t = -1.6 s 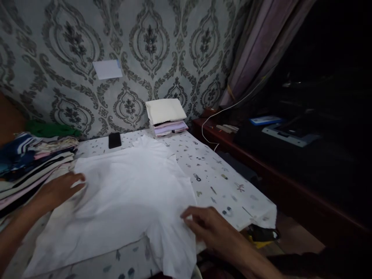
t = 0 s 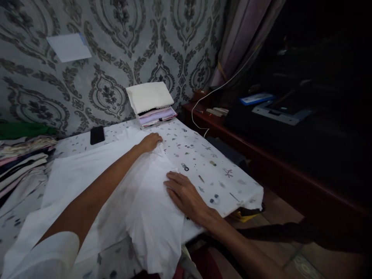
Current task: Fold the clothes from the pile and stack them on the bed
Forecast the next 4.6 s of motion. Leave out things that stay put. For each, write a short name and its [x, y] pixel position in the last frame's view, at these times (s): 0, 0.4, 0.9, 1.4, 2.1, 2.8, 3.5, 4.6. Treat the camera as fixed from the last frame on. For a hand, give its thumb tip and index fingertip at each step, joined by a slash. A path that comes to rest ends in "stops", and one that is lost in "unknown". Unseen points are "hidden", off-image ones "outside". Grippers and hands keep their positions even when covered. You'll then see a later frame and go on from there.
white t-shirt: [119, 195] [118, 193] [110, 188] [117, 189] [118, 184] [119, 181] [116, 182] [107, 184]
left hand: [157, 141]/[162, 142] [157, 140]/[160, 138] [162, 219]/[171, 196] [120, 194]/[123, 175] [63, 159]/[69, 157] [86, 176]/[89, 167] [47, 191]/[44, 192] [1, 270]/[17, 252]
right hand: [170, 188]/[164, 185] [171, 187]/[164, 183] [172, 181]/[167, 178] [143, 174]/[140, 171] [125, 133]/[126, 130] [95, 156]/[91, 156] [69, 157]/[67, 157] outside/[5, 277]

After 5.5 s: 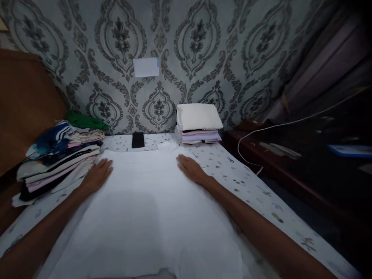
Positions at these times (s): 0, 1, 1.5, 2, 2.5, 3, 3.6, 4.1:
white t-shirt: [148, 205] [145, 199] [148, 214] [143, 215] [144, 216] [150, 213] [155, 218] [158, 217]
left hand: [113, 169]/[113, 162] [120, 154]/[121, 154] [106, 175]/[113, 175] [101, 183]/[107, 183] [92, 184]/[100, 182] [114, 173]/[117, 165] [156, 191]/[163, 185] [161, 185]/[164, 190]

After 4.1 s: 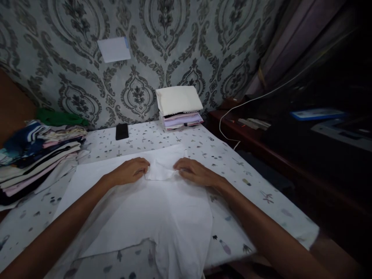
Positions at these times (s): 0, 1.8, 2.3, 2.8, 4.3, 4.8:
white t-shirt: [139, 198] [131, 199] [128, 185] [123, 183] [130, 175] [128, 177]
left hand: [142, 170]/[145, 174] [68, 258]/[87, 237] [72, 203]/[74, 206] [61, 198]/[61, 195] unknown
right hand: [180, 171]/[176, 172] [200, 274]/[186, 272] [173, 157]/[174, 163] [184, 178]/[186, 171] [199, 180]/[195, 168] [201, 181]/[196, 172]

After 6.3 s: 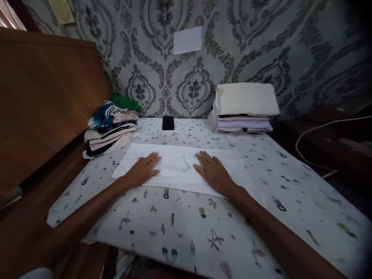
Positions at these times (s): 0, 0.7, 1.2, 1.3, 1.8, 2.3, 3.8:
left hand: [159, 170]/[161, 158] [132, 160]/[133, 161] [129, 156]/[132, 159] [128, 156]/[130, 159] [146, 156]/[148, 146] [137, 147]/[137, 142] [138, 148]/[132, 148]
right hand: [195, 165]/[195, 155] [196, 166]/[195, 156] [199, 165]/[197, 156] [200, 165]/[198, 156] [195, 167]/[192, 156] [194, 167]/[192, 157] [135, 172]/[138, 159]

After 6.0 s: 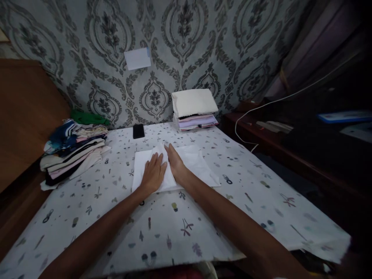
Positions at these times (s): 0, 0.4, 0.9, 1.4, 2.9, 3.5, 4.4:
left hand: [165, 163]/[162, 155] [163, 167]/[164, 157] [139, 153]/[139, 152] [141, 153]/[139, 153] [135, 190]/[138, 189] [124, 195]/[133, 192] [133, 152]/[135, 153]
right hand: [170, 141]/[161, 141] [153, 153]/[154, 148] [154, 161]/[158, 153] [155, 161]/[157, 154] [150, 164]/[155, 155] [147, 171]/[152, 160] [135, 192]/[135, 195]

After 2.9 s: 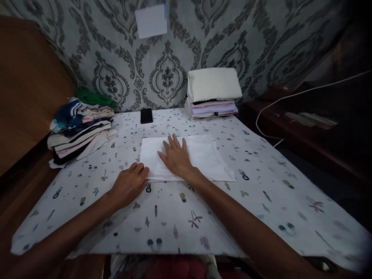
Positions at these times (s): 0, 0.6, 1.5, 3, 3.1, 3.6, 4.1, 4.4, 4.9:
white t-shirt: [183, 158] [185, 159] [185, 159] [208, 154] [209, 156] [207, 156] [208, 157] [208, 159] [201, 160]
left hand: [143, 177]/[146, 176] [132, 181]/[140, 178] [140, 137]/[143, 138] [212, 155]/[207, 141] [216, 160]/[210, 145] [218, 169]/[216, 152] [219, 167]/[220, 155] [212, 158]/[215, 152] [191, 132]/[187, 134]
right hand: [159, 152]/[164, 142] [156, 159]/[161, 148] [143, 178]/[143, 181] unknown

